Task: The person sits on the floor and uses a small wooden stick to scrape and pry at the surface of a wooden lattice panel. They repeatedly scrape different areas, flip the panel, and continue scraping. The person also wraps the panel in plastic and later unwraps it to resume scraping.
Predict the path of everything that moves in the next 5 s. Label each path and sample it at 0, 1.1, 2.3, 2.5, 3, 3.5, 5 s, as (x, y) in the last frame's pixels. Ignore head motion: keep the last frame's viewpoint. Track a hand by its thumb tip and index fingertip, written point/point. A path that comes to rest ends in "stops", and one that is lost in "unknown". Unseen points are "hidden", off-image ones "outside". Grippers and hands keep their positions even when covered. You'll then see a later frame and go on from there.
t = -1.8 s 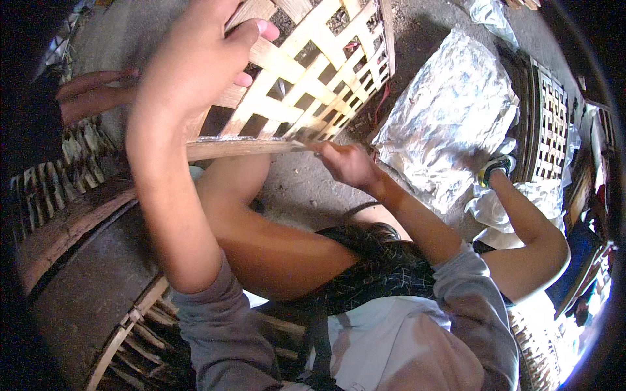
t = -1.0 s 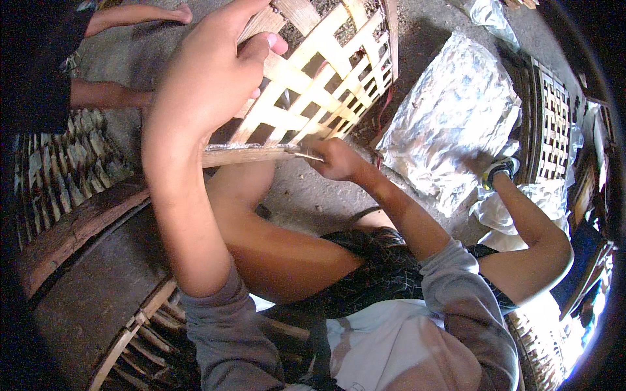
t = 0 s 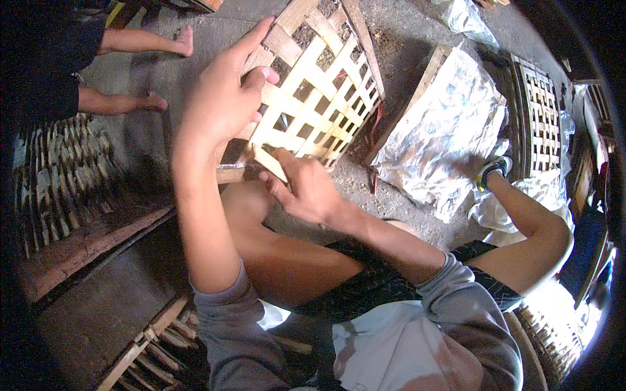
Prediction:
woven bamboo lattice panel: (315, 93) (319, 86) (436, 29) (555, 136) (464, 115) (449, 116) (441, 116)
flat wooden stick: (278, 170) (324, 168) (527, 231) (520, 201) (467, 192) hidden (550, 220)
left hand: (263, 73)/(268, 27) (273, 70)/(282, 21) (404, 21)/outside (478, 175)/(525, 174) (432, 175)/(453, 179) (407, 191)/(405, 186) (396, 171)/(405, 171)
right hand: (267, 178)/(272, 169) (290, 176)/(279, 158) (581, 195)/(582, 185) (564, 135)/(533, 123) (487, 149)/(479, 146) (469, 159)/(472, 163) (584, 186)/(581, 178)

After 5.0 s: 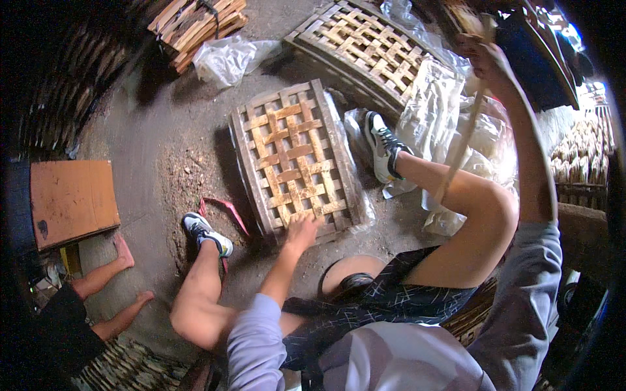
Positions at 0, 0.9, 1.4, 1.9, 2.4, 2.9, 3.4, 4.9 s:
flat wooden stick: (471, 122) (468, 212) (445, 239) (449, 241) (470, 185) hidden hidden (425, 209)
translucent plastic sheet: (430, 112) (430, 112) (430, 112) (430, 112) (430, 112) (430, 112) (437, 103) (263, 110)
left hand: (311, 230)/(319, 220) (330, 177)/(336, 168) (336, 174)/(334, 170) (267, 160)/(265, 163) (203, 207)/(199, 217) (212, 211)/(211, 222) (218, 207)/(216, 203) (175, 119)/(176, 106)
right hand: (468, 42)/(457, 37) (472, 241)/(472, 236) (461, 276)/(463, 273) (457, 243)/(460, 240) (456, 188)/(461, 187) (425, 145)/(435, 150) (437, 94)/(439, 99) (355, 87)/(348, 80)

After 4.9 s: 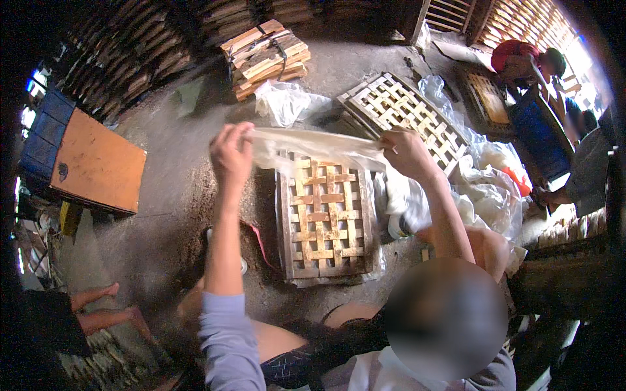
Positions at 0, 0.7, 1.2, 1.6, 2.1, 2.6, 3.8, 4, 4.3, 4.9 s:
translucent plastic sheet: (318, 150) (257, 221) (241, 240) (293, 212) (311, 213) (316, 211) (323, 206) (325, 207) (329, 208) (326, 199)
left hand: (243, 135)/(248, 124) (174, 214)/(173, 211) (155, 207)/(151, 206) (260, 138)/(263, 132) (275, 177)/(256, 176) (263, 166)/(263, 168) (287, 210)/(281, 211) (293, 216)/(286, 217) (285, 216)/(282, 217) (315, 247)/(301, 234)
right hand: (386, 147)/(381, 141) (294, 272)/(299, 267) (278, 295)/(281, 297) (332, 249)/(328, 247) (356, 249)/(364, 249) (329, 163)/(337, 156) (359, 213)/(366, 211) (355, 217)/(363, 217) (361, 217)/(366, 218) (335, 254)/(319, 238)

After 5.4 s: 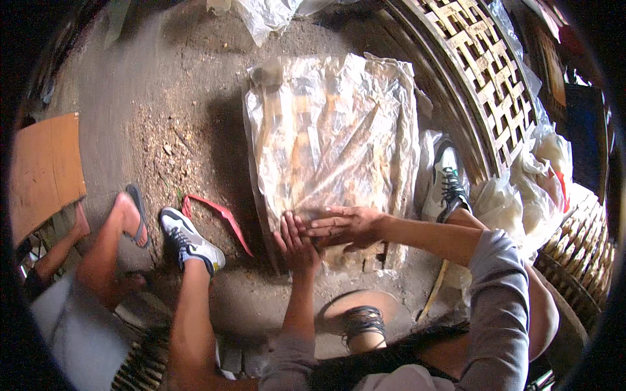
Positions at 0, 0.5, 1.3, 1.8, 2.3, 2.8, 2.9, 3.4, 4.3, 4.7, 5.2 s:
translucent plastic sheet: (333, 152) (335, 151) (335, 155) (338, 155) (338, 153) (330, 166) stops
woven bamboo lattice panel: (484, 73) (484, 73) (484, 73) (484, 73) (484, 73) (478, 68) (482, 67) (558, 75) hidden hidden hidden
left hand: (322, 233)/(294, 216) (325, 232)/(299, 214) (325, 231)/(298, 213) (323, 232)/(294, 214) (317, 232)/(289, 215) (307, 241)/(274, 215) (307, 243)/(275, 216) (242, 215)/(211, 183) outside/(354, 382) outside/(143, 343) outside/(73, 354)
right hand: (347, 175)/(325, 153) (320, 159)/(301, 140) (316, 48)/(316, 15) (398, 35)/(416, 10) (390, 59)/(396, 25) (448, 113)/(468, 95) (456, 113)/(471, 98) (570, 106)/(574, 95) unknown

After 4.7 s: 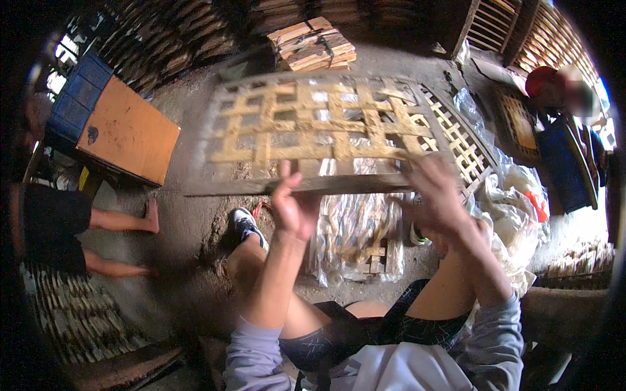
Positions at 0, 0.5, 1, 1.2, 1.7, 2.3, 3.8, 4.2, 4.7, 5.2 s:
flat wooden stick: hidden hidden hidden hidden hidden (532, 208) (257, 218) (268, 224) (244, 222) (257, 221)
woven bamboo lattice panel: (318, 127) (214, 129) (212, 140) (223, 159) (187, 180) (195, 130) (175, 165) (172, 162) (168, 169) (170, 170)
left hand: (298, 176)/(296, 149) (212, 195)/(183, 173) (200, 191)/(170, 179) (184, 190)/(179, 175) (162, 206)/(154, 197) (205, 202)/(183, 191) (217, 232)/(187, 223) (225, 233)/(190, 223) (220, 234)/(186, 226) (217, 238)/(183, 229)
right hand: (396, 198)/(396, 172) (438, 284)/(441, 281) (418, 287)/(420, 286) (409, 282)/(412, 282) (424, 288)/(431, 294) (511, 156)/(512, 138) (256, 234)/(236, 193) (232, 207)/(225, 175) (236, 237)/(224, 201) (244, 223)/(228, 194)

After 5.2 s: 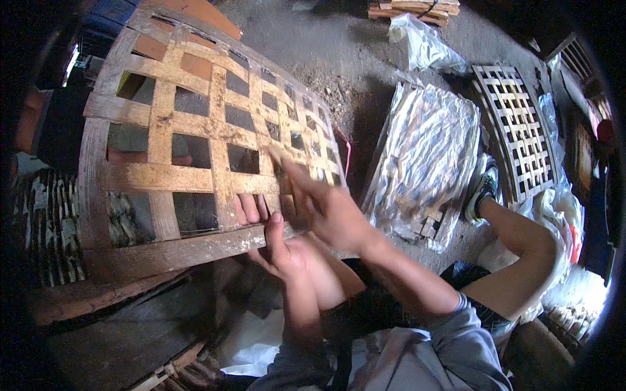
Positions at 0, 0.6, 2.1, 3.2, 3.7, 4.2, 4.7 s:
flat wooden stick: (342, 230) (356, 243) (363, 177) (341, 169) (329, 172) (357, 181) (331, 213)
woven bamboo lattice panel: (223, 132) (229, 134) (243, 127) (229, 130) (224, 130) (240, 131) (228, 127)
left hand: (277, 217)/(233, 196) (281, 228)/(239, 199) (270, 228)/(243, 194) (274, 224)/(248, 193) (267, 227)/(237, 198) (271, 230)/(244, 197) (290, 227)/(251, 201)
right hand: (306, 198)/(291, 161) (308, 193)/(291, 154) (306, 175)/(269, 147) (285, 154)/(261, 127) (261, 158)/(235, 130) (306, 167)/(282, 135) (271, 145)/(269, 120)

